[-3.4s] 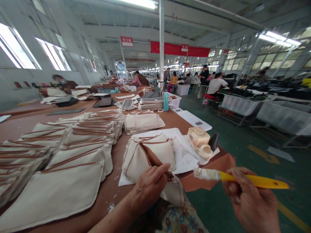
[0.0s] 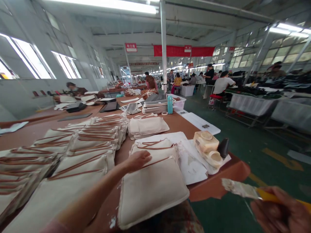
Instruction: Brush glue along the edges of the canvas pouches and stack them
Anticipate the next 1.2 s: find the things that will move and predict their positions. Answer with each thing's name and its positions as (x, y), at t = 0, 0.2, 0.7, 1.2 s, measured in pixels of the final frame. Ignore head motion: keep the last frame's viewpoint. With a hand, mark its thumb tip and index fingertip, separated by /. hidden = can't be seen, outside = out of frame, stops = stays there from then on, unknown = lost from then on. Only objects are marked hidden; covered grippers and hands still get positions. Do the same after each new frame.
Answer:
yellow-handled glue brush: hidden (247, 190) (219, 169) (210, 175)
cream canvas pouch with brown trim: (152, 189) (156, 187) (162, 197) (162, 201)
left hand: (151, 157)/(148, 161) (168, 160)/(164, 160) (174, 175)/(173, 177) (177, 185)/(178, 189)

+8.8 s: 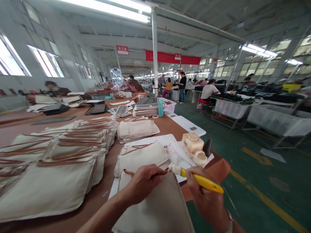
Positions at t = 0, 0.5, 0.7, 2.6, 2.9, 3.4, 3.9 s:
yellow-handled glue brush: (193, 177) (205, 175) (212, 184) (224, 189) (217, 182) (219, 189) (224, 188)
cream canvas pouch with brown trim: (153, 204) (155, 199) (156, 206) (153, 203) (154, 202) (157, 207) (165, 216)
left hand: (163, 177)/(166, 180) (165, 198)/(161, 198) (166, 200)/(160, 201) (148, 182)/(149, 184) (149, 178)/(148, 181) (152, 185)/(149, 180) (161, 190)/(159, 189)
right hand: (193, 176)/(189, 175) (206, 168)/(203, 175) (208, 172)/(207, 178) (220, 181)/(221, 185) (213, 177)/(217, 180) (216, 183)/(220, 190) (223, 181)/(225, 187)

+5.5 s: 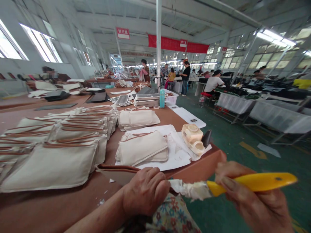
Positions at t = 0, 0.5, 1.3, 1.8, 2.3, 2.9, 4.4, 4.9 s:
yellow-handled glue brush: (228, 186) (199, 193) hidden hidden hidden (211, 154) hidden hidden
cream canvas pouch with brown trim: (129, 178) (114, 184) (67, 174) (61, 170) stops
cream canvas pouch with brown trim: (142, 147) (142, 147) (142, 147) (144, 148) (148, 149) (154, 172) (177, 165) (146, 176)
left hand: (166, 187)/(167, 190) (153, 194)/(153, 198) (106, 143)/(104, 140) (152, 134)/(150, 133) (159, 138)/(160, 139) (163, 165)/(168, 163) (194, 154)/(178, 145) (145, 146)/(139, 150)
right hand: (219, 178)/(215, 183) (196, 189)/(197, 195) unknown

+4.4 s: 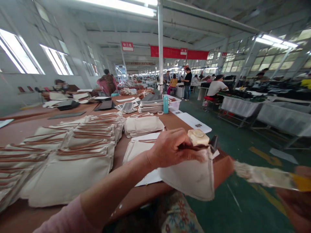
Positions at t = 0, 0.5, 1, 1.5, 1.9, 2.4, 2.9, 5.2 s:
yellow-handled glue brush: hidden hidden (220, 168) (218, 165) (217, 169) (211, 175) (232, 175) hidden
cream canvas pouch with brown trim: (189, 170) (155, 182) (159, 183) (172, 190) (177, 192) (179, 195) (167, 197) (95, 163)
cream canvas pouch with brown trim: (138, 151) (138, 151) (138, 151) (138, 151) (138, 151) (138, 151) (138, 151) (152, 154)
left hand: (205, 159)/(187, 150) (153, 151)/(147, 156) (170, 160)/(166, 155) (180, 168)/(182, 168) (184, 172)/(186, 172) (185, 176)/(188, 173) (180, 178)/(180, 182) (161, 145)/(160, 144)

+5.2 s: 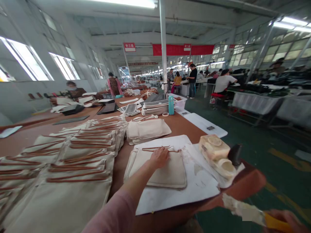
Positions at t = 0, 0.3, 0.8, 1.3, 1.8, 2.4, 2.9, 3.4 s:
yellow-handled glue brush: hidden (301, 209) (256, 172) (236, 168) (252, 181) (273, 182) (278, 210) (272, 221)
cream canvas pouch with brown trim: (158, 168) (157, 166) (158, 170) (158, 175) (159, 175) (158, 178) (169, 199) (175, 213)
left hand: (169, 157)/(168, 154) (174, 153)/(171, 152) (167, 156)/(167, 159) (167, 168)/(168, 168) (172, 165)/(171, 164) (178, 164)/(176, 166) (186, 177)/(188, 182) (193, 193)/(196, 200)

